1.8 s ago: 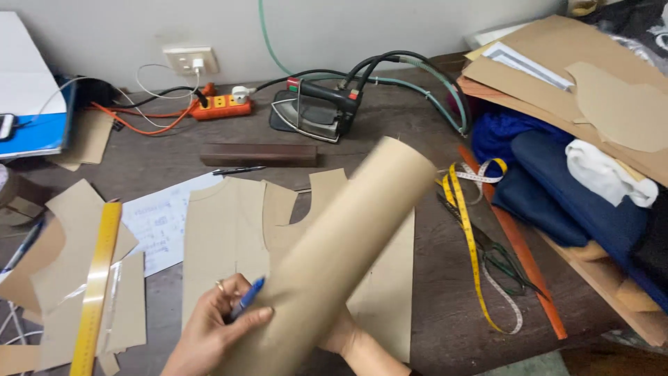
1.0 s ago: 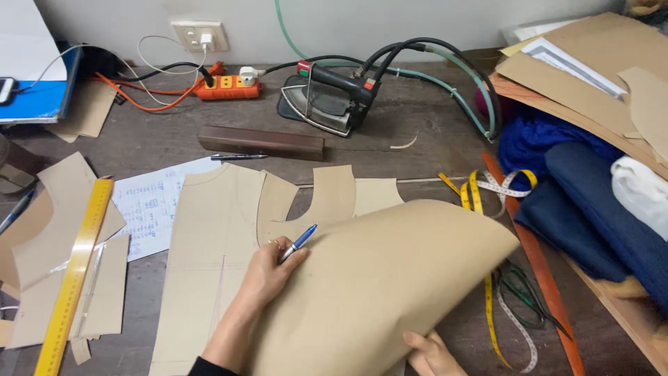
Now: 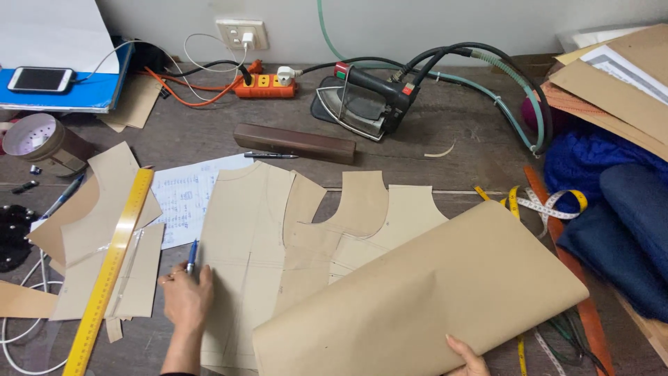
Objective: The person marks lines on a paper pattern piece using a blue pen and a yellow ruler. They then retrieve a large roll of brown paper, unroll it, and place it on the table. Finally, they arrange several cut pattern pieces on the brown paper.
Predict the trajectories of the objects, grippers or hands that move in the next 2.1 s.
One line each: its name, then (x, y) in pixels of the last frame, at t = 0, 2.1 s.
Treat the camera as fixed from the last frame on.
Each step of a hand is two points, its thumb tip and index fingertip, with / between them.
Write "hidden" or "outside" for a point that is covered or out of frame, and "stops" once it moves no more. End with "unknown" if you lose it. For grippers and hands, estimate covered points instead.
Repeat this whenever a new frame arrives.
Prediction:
blue pen: (192, 257) (347, 179)
pale back bodice pattern with a single dart: (242, 261) (254, 170)
tan back bodice pattern: (304, 196) (324, 127)
tan front bodice pattern: (329, 230) (358, 200)
left hand: (206, 267)/(187, 266) (329, 190)/(342, 177)

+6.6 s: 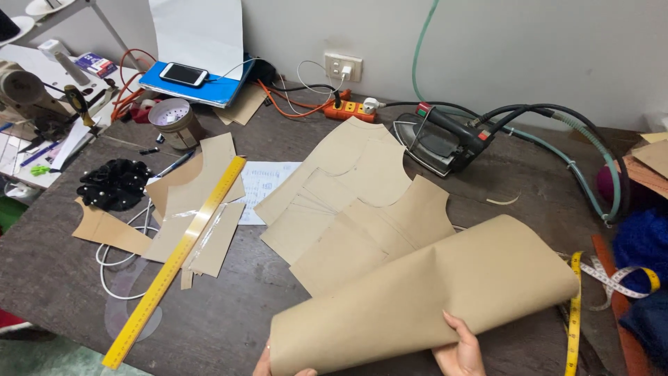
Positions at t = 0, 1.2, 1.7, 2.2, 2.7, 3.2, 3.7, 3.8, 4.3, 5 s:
large roll of brown paper: (423, 296) (421, 304) (428, 305) (435, 307) (434, 289) (434, 295) (424, 270) stops
pale front bodice pattern with fanned lines: (334, 196) (334, 196) (334, 196) (334, 196) (334, 196) (334, 196) (334, 196) (334, 196) (337, 194) (369, 200)
left hand: (316, 370)/(289, 326) (312, 345)/(308, 348) unknown
right hand: (447, 315)/(440, 303) (471, 347)/(466, 346) (457, 356)/(465, 355) (386, 342)/(401, 301) (387, 342)/(399, 303) (384, 291)/(390, 273) (362, 288)/(371, 254) stops

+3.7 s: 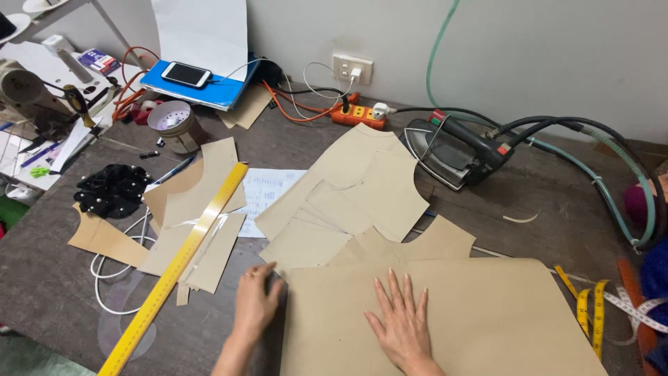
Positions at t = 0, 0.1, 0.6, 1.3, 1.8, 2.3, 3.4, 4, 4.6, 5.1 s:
pale back bodice pattern with a single dart: (322, 175) (322, 175) (322, 175) (322, 175) (322, 175) (325, 174) (186, 203) (293, 299) (326, 357) (306, 358)
pale front bodice pattern with fanned lines: (344, 211) (344, 211) (342, 209) (376, 221) (378, 211) (354, 213) stops
left hand: (282, 281)/(276, 263) (272, 262)/(266, 249) (285, 233)/(278, 229) (333, 270)/(330, 264) (340, 257)/(339, 256) (298, 215)/(277, 201) (166, 285)/(159, 306) outside (270, 355)/(275, 347) (175, 292)/(163, 283)
right hand: (366, 315)/(377, 279) (366, 314)/(377, 279) (367, 311)/(377, 278) (367, 309)/(376, 278) (368, 309)/(377, 277) (368, 308)/(377, 276) (378, 308)/(382, 287) (391, 324)/(387, 312) (404, 313)/(425, 324) (400, 315)/(415, 326)

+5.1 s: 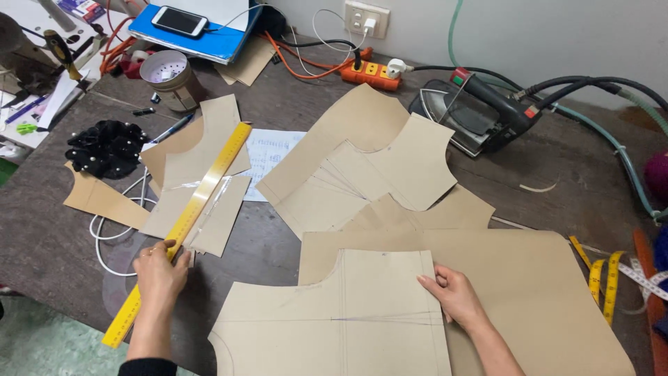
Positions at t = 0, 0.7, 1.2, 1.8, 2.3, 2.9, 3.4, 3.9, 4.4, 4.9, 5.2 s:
yellow ruler: (183, 228) (148, 196) (133, 216) (156, 212) stops
pale back bodice pattern with a single dart: (334, 316) (333, 316) (332, 318) (334, 318) (264, 329) stops
taped bodice pattern piece: (201, 180) (201, 180) (204, 180) (191, 172) (333, 272) (367, 265) (372, 309) (359, 301) (366, 302) (365, 297) (367, 295)
left hand: (187, 252)/(174, 243) (141, 242)/(133, 243) (160, 229)/(132, 237) (150, 214)/(147, 225) (392, 313)/(389, 315) (324, 322)/(309, 298) (290, 323)/(304, 304) (288, 291)/(286, 288) (354, 266)/(340, 269) (352, 260)/(339, 256) (352, 260)/(339, 255)
right hand: (420, 278)/(435, 289) (419, 278)/(428, 289) (419, 278)/(434, 289) (428, 277)/(433, 265) (406, 304)/(400, 297) (447, 269)/(439, 271) (449, 303)/(439, 294) (430, 269)/(422, 274) (425, 255)/(437, 263) (428, 250)/(435, 261) (429, 251)/(436, 263)

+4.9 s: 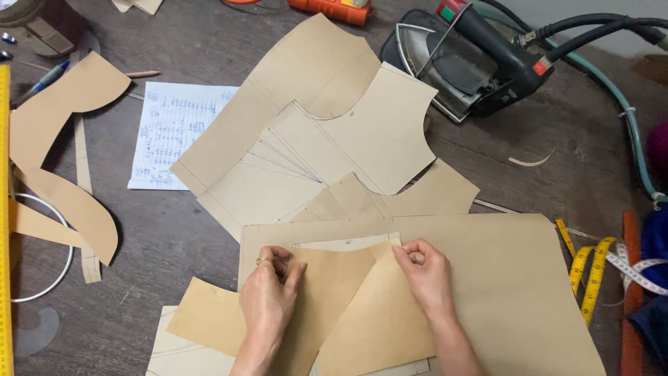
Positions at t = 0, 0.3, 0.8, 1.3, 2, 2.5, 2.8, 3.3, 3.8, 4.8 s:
pale back bodice pattern with a single dart: (188, 360) (188, 360) (188, 360) (188, 360) (188, 360) (188, 360) (188, 360) (300, 343) (307, 346) (294, 345)
taped bodice pattern piece: (318, 308) (321, 306) (322, 307) (316, 305) (321, 231) (326, 230) (325, 232) (343, 244) stops
left hand: (301, 266)/(286, 261) (302, 265)/(286, 258) (301, 271)/(285, 253) (297, 287)/(310, 278) (282, 315)/(263, 290) (302, 287)/(283, 280) (308, 287)/(286, 280) (326, 295)/(310, 279) (343, 307)/(321, 293) (323, 294)/(329, 282)
right hand: (396, 249)/(404, 262) (397, 249)/(404, 264) (399, 249)/(406, 259) (404, 278)/(409, 275) (416, 280)/(405, 274) (411, 279)/(406, 274) (410, 281)/(405, 275) (434, 296)/(424, 285) (449, 286)/(437, 272) (436, 294)/(427, 285)

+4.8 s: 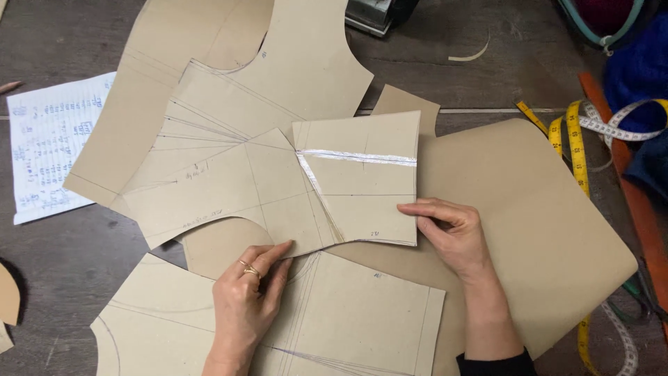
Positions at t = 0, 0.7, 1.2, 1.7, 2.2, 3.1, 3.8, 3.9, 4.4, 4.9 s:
right hand: (418, 215)/(404, 209) (411, 218)/(400, 210) (411, 218)/(399, 211) (411, 216)/(398, 211) (411, 217)/(397, 211) (409, 217)/(397, 196) (412, 208)/(401, 201) (412, 210)/(400, 204) (398, 218)/(390, 199) (400, 213)/(392, 196)

